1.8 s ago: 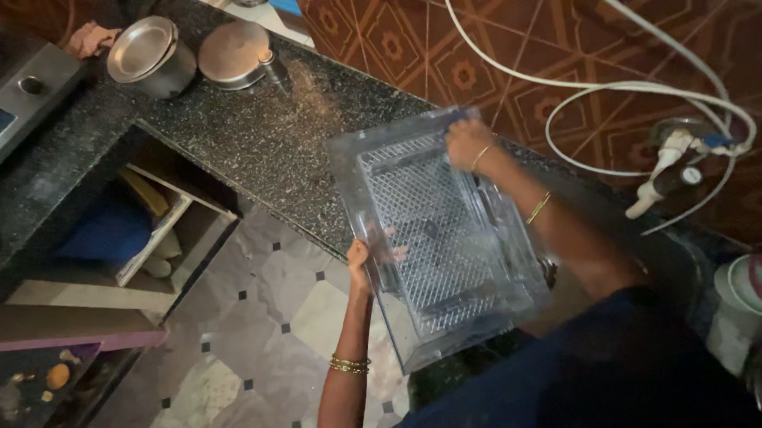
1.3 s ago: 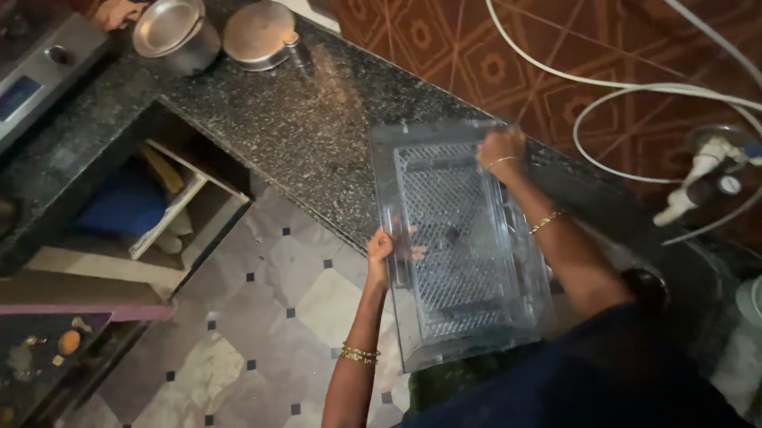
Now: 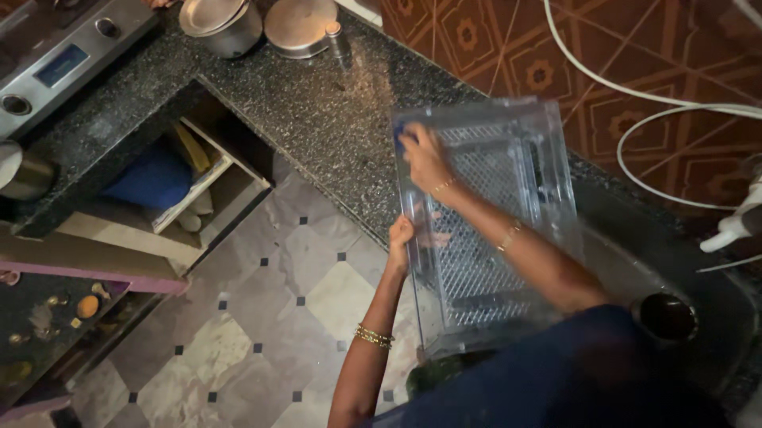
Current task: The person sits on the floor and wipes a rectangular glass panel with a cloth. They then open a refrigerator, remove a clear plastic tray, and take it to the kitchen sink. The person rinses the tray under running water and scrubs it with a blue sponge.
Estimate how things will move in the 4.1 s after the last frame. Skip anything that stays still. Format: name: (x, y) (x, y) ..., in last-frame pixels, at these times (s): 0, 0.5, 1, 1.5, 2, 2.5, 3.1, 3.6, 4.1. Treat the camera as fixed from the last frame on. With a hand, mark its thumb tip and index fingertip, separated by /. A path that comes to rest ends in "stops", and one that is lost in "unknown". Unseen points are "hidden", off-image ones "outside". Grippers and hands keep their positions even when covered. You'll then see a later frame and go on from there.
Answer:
clear plastic tray: (489, 226) (491, 212) (440, 190) (458, 206) (435, 184) (499, 190) (567, 148) (504, 141) (513, 155)
blue sponge: (405, 136) (410, 174) (475, 161) (431, 150) (461, 264) (545, 258) outside (490, 135) (521, 56)
left hand: (407, 226)/(420, 202) (404, 220)/(414, 198) (366, 217)/(382, 196) (386, 222)/(399, 197) (349, 203)/(370, 190) (419, 160)/(419, 143) (468, 153)/(442, 161) (444, 151)/(444, 167) (451, 156)/(452, 167)
right hand: (408, 156)/(400, 138) (420, 197)/(410, 175) (464, 192)/(457, 170) (431, 184)/(433, 157) (462, 302)/(464, 270) (528, 273)/(539, 256) outside (494, 167)/(496, 143) (505, 92)/(509, 69)

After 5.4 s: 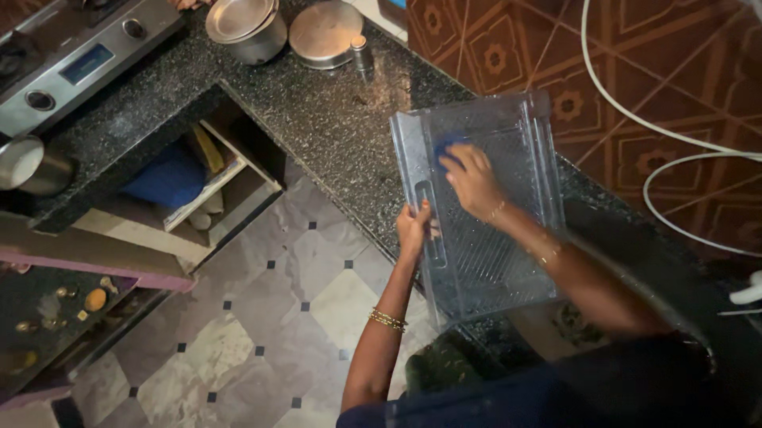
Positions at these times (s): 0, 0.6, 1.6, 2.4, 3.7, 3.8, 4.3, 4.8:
clear plastic tray: (481, 208) (475, 210) (480, 206) (474, 190) (410, 199) (402, 203) (416, 191) (418, 193)
blue sponge: (451, 151) (461, 140) (435, 187) (436, 168) (476, 269) (518, 232) (523, 233) (514, 197)
left hand: (427, 201)/(426, 210) (430, 205)/(422, 212) (406, 196)/(428, 205) (402, 195)/(429, 202) (344, 239)/(370, 234) (341, 243)/(367, 239) (342, 230)/(367, 229) (352, 226)/(377, 228)
right hand: (450, 176)/(445, 161) (460, 160)/(457, 146) (441, 217)/(436, 200) (445, 194)/(440, 178) (493, 281)/(480, 274) (514, 247)/(511, 240) (526, 250)/(524, 235) (510, 235)/(509, 203)

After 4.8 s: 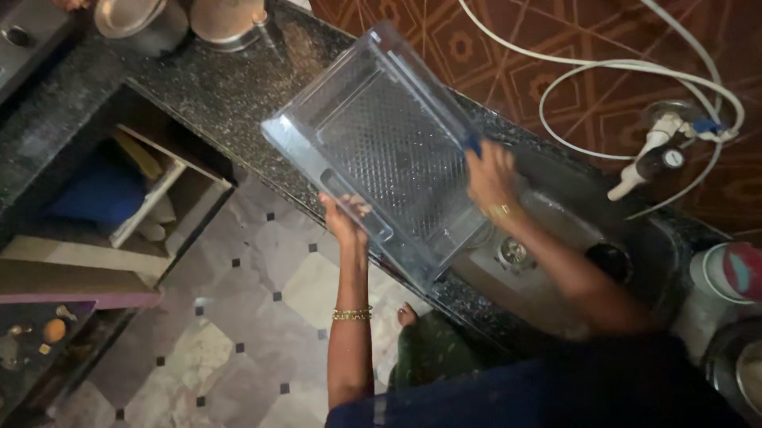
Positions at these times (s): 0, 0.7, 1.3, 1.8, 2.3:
clear plastic tray: (381, 157) (412, 158) (414, 159) (421, 172) (386, 143)
blue sponge: (472, 144) (480, 137) (482, 127) (495, 159) (429, 187)
left hand: (320, 200)/(347, 199) (336, 189)/(361, 195) (336, 194)/(357, 199) (353, 190)/(355, 192) (355, 182)/(343, 180)
right hand: (473, 183)/(467, 151) (478, 151)/(483, 128) (467, 107)/(466, 104) (466, 147)/(466, 146) (447, 208)/(434, 192)

